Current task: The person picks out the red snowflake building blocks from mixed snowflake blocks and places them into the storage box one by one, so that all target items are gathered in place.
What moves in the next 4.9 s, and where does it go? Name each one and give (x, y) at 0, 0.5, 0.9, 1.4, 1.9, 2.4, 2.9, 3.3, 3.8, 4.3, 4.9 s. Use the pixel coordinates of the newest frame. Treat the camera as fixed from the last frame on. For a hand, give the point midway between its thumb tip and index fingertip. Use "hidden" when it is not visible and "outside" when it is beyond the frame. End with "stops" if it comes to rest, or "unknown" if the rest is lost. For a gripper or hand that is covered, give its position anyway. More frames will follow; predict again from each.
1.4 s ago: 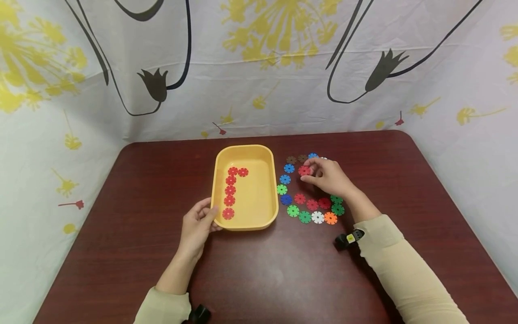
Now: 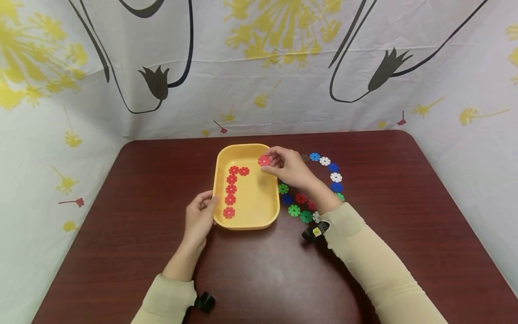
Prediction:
red snowflake block: (265, 161) (251, 163) (243, 165) (238, 168) (241, 176) (242, 178) stops
right hand: (267, 163) (253, 165) (245, 167) (240, 169) (243, 178) (240, 171) (247, 163) (261, 163) (278, 163) (294, 173) (302, 193)

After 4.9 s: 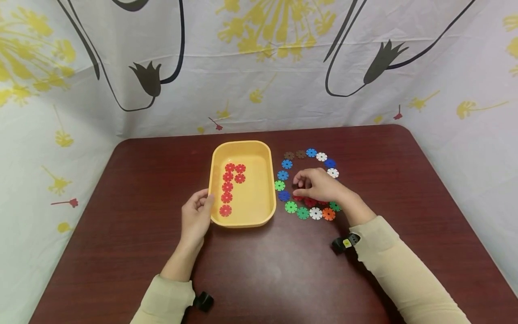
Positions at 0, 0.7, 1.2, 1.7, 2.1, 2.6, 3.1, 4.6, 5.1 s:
red snowflake block: (297, 196) (298, 188) (300, 186) (302, 183) (300, 175) (296, 166) (286, 162) (249, 167) (239, 170)
right hand: (299, 190) (302, 190) (304, 189) (304, 185) (301, 178) (296, 169) (287, 164) (249, 169) (239, 173)

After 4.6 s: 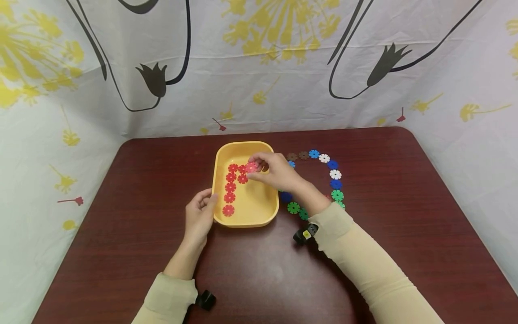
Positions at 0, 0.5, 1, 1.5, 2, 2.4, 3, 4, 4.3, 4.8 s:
red snowflake block: (253, 167) (242, 170) (236, 173) (238, 180) (242, 184) (242, 189) stops
right hand: (252, 170) (242, 174) (237, 175) (240, 182) (242, 186) (245, 172) (261, 167) (292, 176) (296, 179) (308, 186)

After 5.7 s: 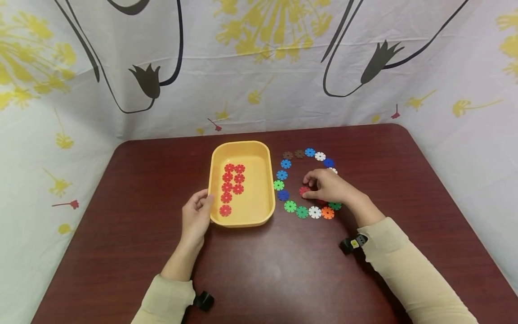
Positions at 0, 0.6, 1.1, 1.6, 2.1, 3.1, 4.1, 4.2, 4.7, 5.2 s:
red snowflake block: (304, 191) (305, 190) (304, 188) (306, 183) (306, 182) (293, 166) (266, 172) (264, 173) (253, 176) (242, 181)
right hand: (308, 191) (310, 192) (309, 189) (308, 184) (307, 184) (294, 170) (268, 175) (265, 176) (254, 180) (243, 185)

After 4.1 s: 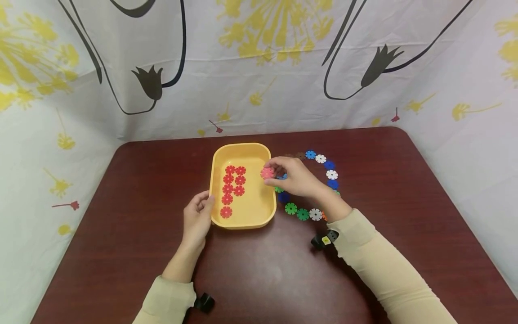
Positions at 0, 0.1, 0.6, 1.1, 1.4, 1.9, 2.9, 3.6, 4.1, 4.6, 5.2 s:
red snowflake block: (267, 174) (265, 175) (254, 178) (243, 182) (239, 184) (234, 189) (237, 199) (236, 202) (239, 201) stops
right hand: (269, 176) (267, 177) (255, 181) (244, 186) (241, 188) (235, 193) (242, 202) (237, 200) (241, 200) (252, 177) (274, 172)

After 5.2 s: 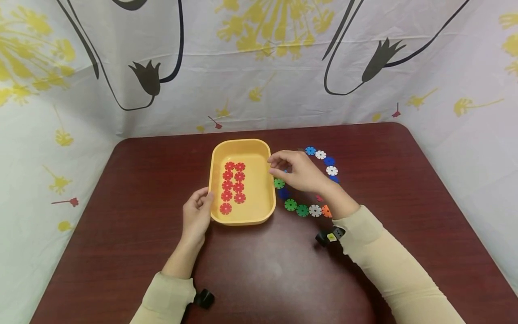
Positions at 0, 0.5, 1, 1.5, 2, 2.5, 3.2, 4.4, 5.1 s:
red snowflake block: (321, 198) (321, 198) (321, 198) (321, 198) (321, 198) (321, 197) (316, 191) (313, 186) (312, 183)
right hand: (273, 168) (291, 169) (302, 174) (313, 180) (322, 188) (327, 192) (321, 191) (318, 188) (315, 185)

